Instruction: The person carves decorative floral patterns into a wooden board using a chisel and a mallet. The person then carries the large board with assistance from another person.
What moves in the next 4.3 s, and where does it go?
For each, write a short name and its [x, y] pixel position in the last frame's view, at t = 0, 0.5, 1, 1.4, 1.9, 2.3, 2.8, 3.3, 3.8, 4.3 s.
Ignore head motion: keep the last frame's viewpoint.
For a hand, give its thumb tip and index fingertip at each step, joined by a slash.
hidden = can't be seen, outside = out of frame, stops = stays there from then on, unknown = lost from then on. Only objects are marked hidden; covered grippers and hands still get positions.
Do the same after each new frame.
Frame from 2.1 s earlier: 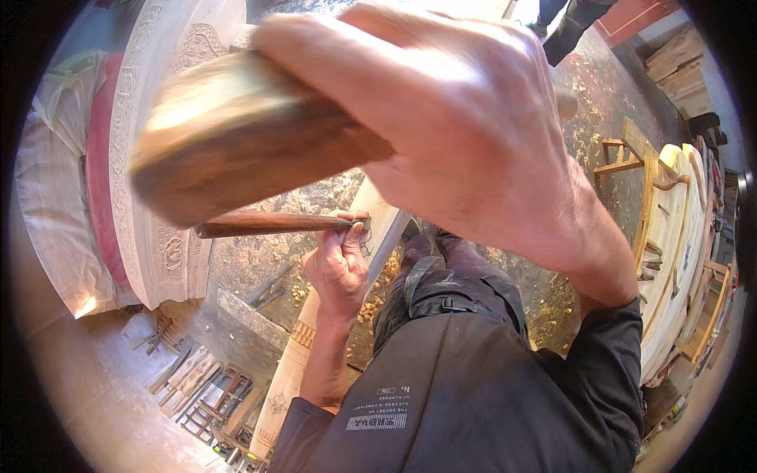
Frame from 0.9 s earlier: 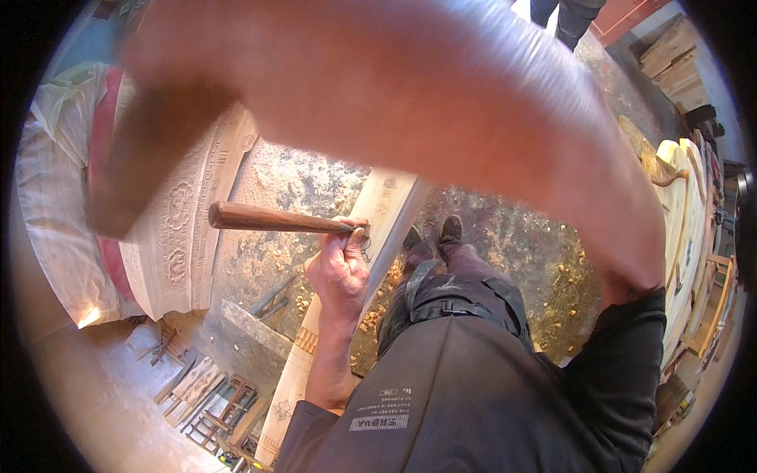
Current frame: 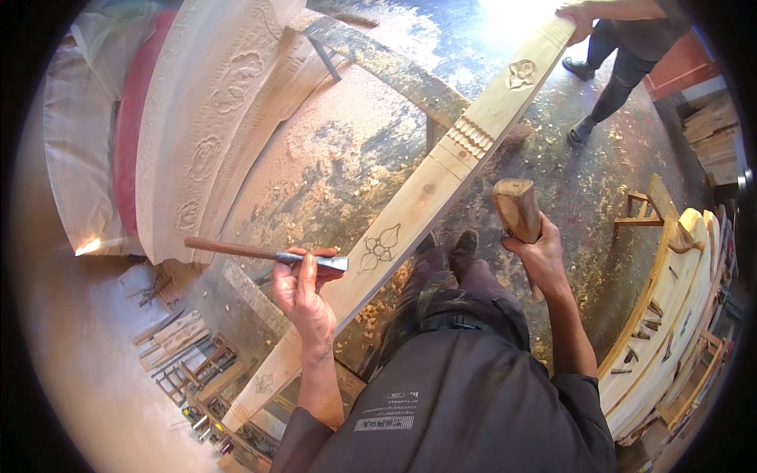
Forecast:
wooden mallet: [520, 222] [508, 228] [482, 294] [472, 297] [477, 282] [473, 275] [462, 244] [146, 168] [143, 200] [84, 165]
chisel with dark reddish wooden handle: [267, 253] [265, 251] [297, 210] [297, 208] [303, 205] [308, 202] [304, 210] [299, 218] [306, 221] [302, 225]
left hand: [307, 255]/[303, 248] [323, 264]/[314, 255] [347, 251]/[343, 240] [348, 253]/[347, 243] [352, 257]/[351, 245] stops
right hand: [505, 242]/[511, 208] [496, 254]/[501, 218] [458, 305]/[476, 282] [446, 310]/[466, 286] [451, 302]/[474, 272] [449, 296]/[470, 263] [438, 267]/[466, 222] [261, 216]/[239, 158] [265, 224]/[260, 197] [237, 228]/[244, 209]

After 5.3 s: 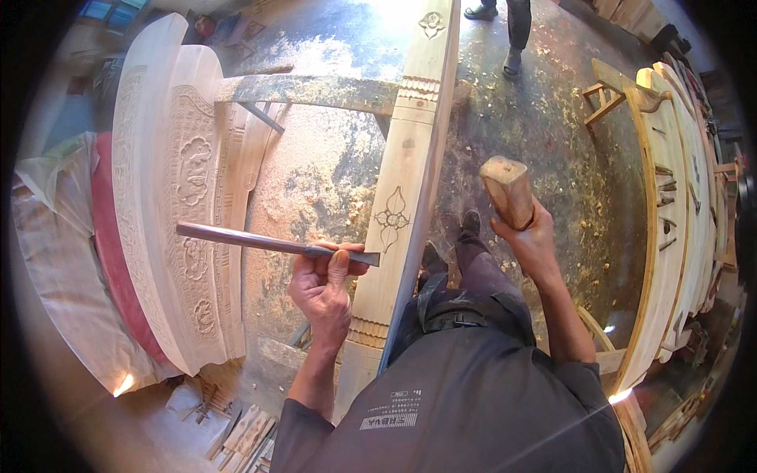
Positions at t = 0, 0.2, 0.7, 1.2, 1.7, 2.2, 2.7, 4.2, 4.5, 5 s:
wooden mallet: [510, 197] [510, 203] [509, 208] [510, 210] [508, 210] [506, 209] [517, 199] [560, 190] [549, 289] [539, 285]
chisel with dark reddish wooden handle: [278, 245] [276, 255] [292, 278] [296, 279] [297, 278] [303, 257] [355, 249] [210, 272] [212, 286] [391, 214]
left hand: [338, 251]/[336, 247] [343, 248]/[339, 239] [361, 259]/[349, 251] [363, 254]/[351, 250] [367, 252]/[354, 249] [369, 247]/[361, 242] [383, 247]/[381, 241] [285, 247]/[281, 245] [280, 260]/[275, 259] [414, 225]/[412, 223]
right hand: [493, 223]/[503, 192] [493, 231]/[503, 197] [492, 234]/[502, 203] [494, 236]/[504, 206] [492, 237]/[502, 206] [494, 236]/[501, 202] [505, 221]/[518, 186] [547, 212]/[554, 194] [548, 306]/[557, 297] [535, 298]/[541, 288]

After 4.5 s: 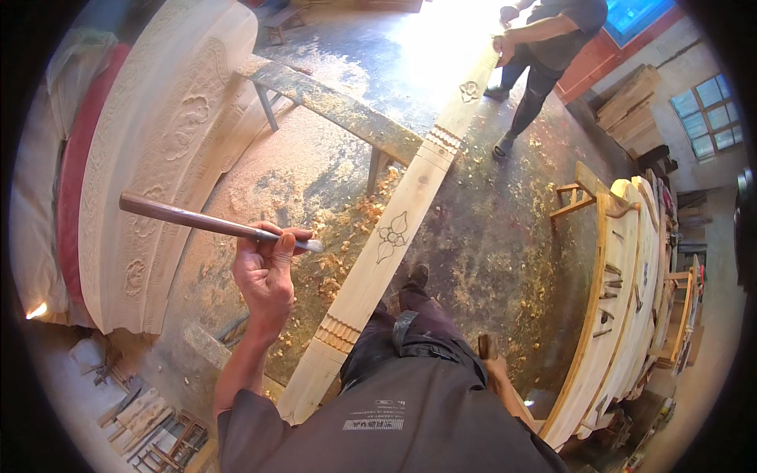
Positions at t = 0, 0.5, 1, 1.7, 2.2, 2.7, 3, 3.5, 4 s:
wooden mallet: [487, 350] [478, 345] [506, 359] hidden hidden [508, 387] [512, 393] [524, 390] [525, 386]
chisel with dark reddish wooden handle: [221, 225] [577, 254] [644, 281] [634, 285] [623, 294] [629, 311] stops
left hand: [296, 230]/[288, 228] [430, 241]/[427, 240] [565, 275]/[565, 272] [589, 283]/[586, 276] [588, 287]/[584, 285] [601, 306]/[599, 301] [598, 306]/[597, 303] [593, 302]/[596, 296] [605, 299]/[603, 299]
right hand: [484, 364]/[494, 359] [473, 355]/[479, 349] [499, 362]/[497, 366] [469, 379]/[458, 387] [497, 365]/[486, 373] [512, 385]/[499, 390] [519, 385]/[505, 392] [528, 386]/[514, 395] [529, 382]/[516, 391]

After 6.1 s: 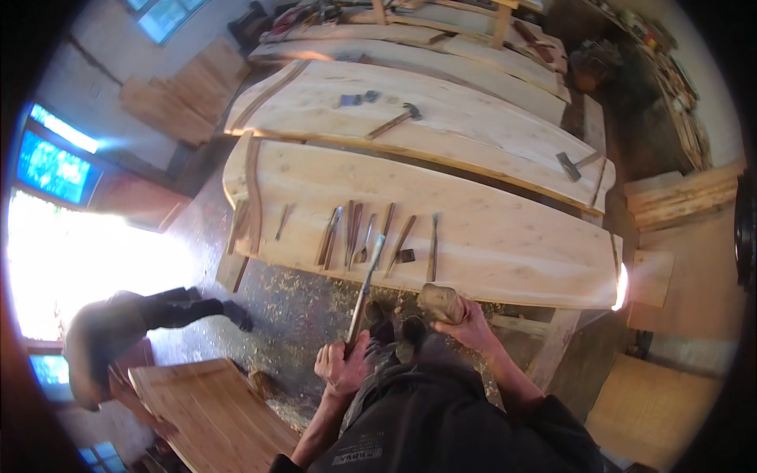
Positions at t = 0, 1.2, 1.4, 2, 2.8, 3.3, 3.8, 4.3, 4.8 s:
wooden mallet: [442, 305] outside outside outside outside outside outside outside outside
gouge chisel with brown wooden handle: [364, 293] outside outside outside outside outside outside outside outside
left hand: [362, 339]/[363, 335] outside outside outside outside stops
right hand: [435, 329]/[437, 300] outside outside outside outside outside outside outside outside

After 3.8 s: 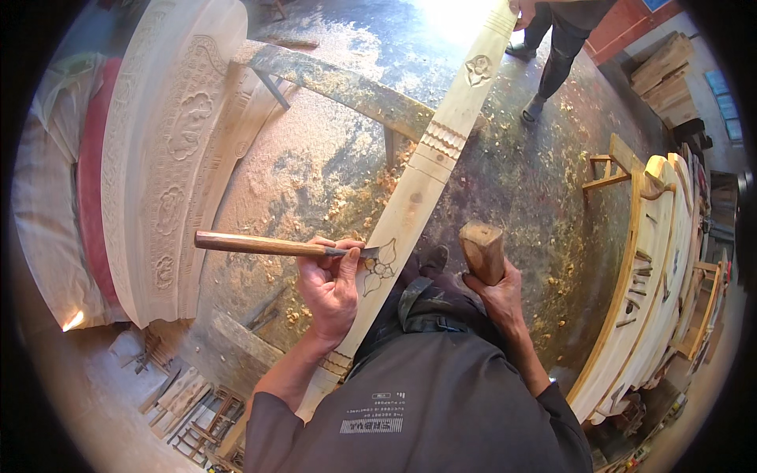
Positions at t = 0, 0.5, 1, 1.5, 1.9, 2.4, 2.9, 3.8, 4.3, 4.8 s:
wooden mallet: [484, 255] [482, 254] [470, 222] [467, 232] [468, 231] [457, 228] [405, 205] [385, 211] [414, 163] [422, 176]
gouge chisel with brown wooden handle: [287, 247] [288, 256] [292, 234] [286, 236] [284, 242] [288, 240] [336, 235] [338, 240] [339, 244] [317, 280]
left hand: [355, 250]/[331, 242] [360, 254]/[341, 246] [361, 245]/[342, 237] [346, 241]/[325, 236] [352, 246]/[330, 238] [356, 246]/[336, 238] [370, 249]/[353, 231] [371, 223]/[376, 243] [376, 214]/[361, 255] [352, 244]/[347, 276]
right hand: [465, 278]/[475, 255] [464, 278]/[475, 250] [471, 238]/[485, 185] [468, 253]/[479, 205] [468, 253]/[480, 206] [463, 246]/[469, 192] [410, 175]/[434, 113] [393, 176]/[313, 125] [419, 116]/[364, 69] [450, 140]/[435, 74]

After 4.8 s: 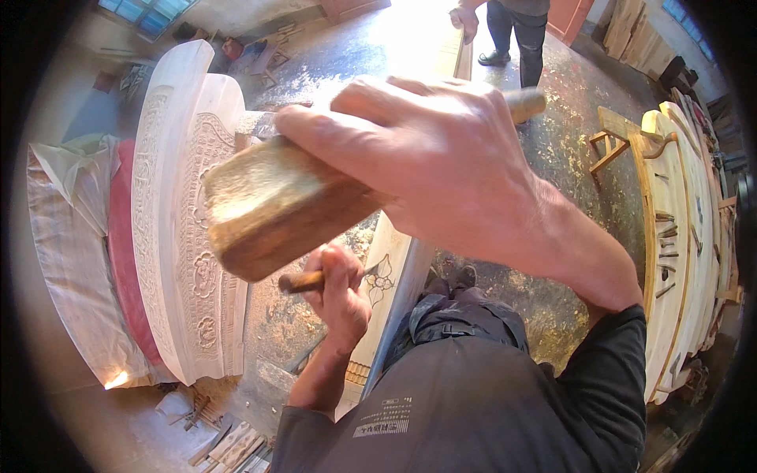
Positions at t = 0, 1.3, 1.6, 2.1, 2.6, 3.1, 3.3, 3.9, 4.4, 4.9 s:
wooden mallet: [331, 183] [345, 168] [370, 125] [343, 121] [356, 130] [377, 154] [358, 117] [385, 47] [366, 153] [374, 127]
gouge chisel with brown wooden handle: [312, 281] [329, 247] [320, 255] [344, 213] [348, 232] [359, 226] [364, 261] [347, 237] [330, 267] [322, 254]
left hand: [331, 249]/[338, 279] [342, 215]/[341, 253] [332, 221]/[337, 260] [369, 215]/[367, 246] [387, 221]/[368, 262] [392, 218]/[376, 260] [402, 256]/[368, 277] [364, 224]/[361, 261] [348, 234]/[353, 274] [327, 230]/[331, 259]
right hand: [349, 158]/[314, 127] [342, 146]/[318, 120] [380, 165]/[365, 83] [392, 133]/[353, 100] [389, 143]/[365, 90] [405, 126]/[356, 102] [395, 125]/[350, 69] [352, 138]/[351, 99] [388, 136]/[355, 94] [386, 124]/[362, 80]

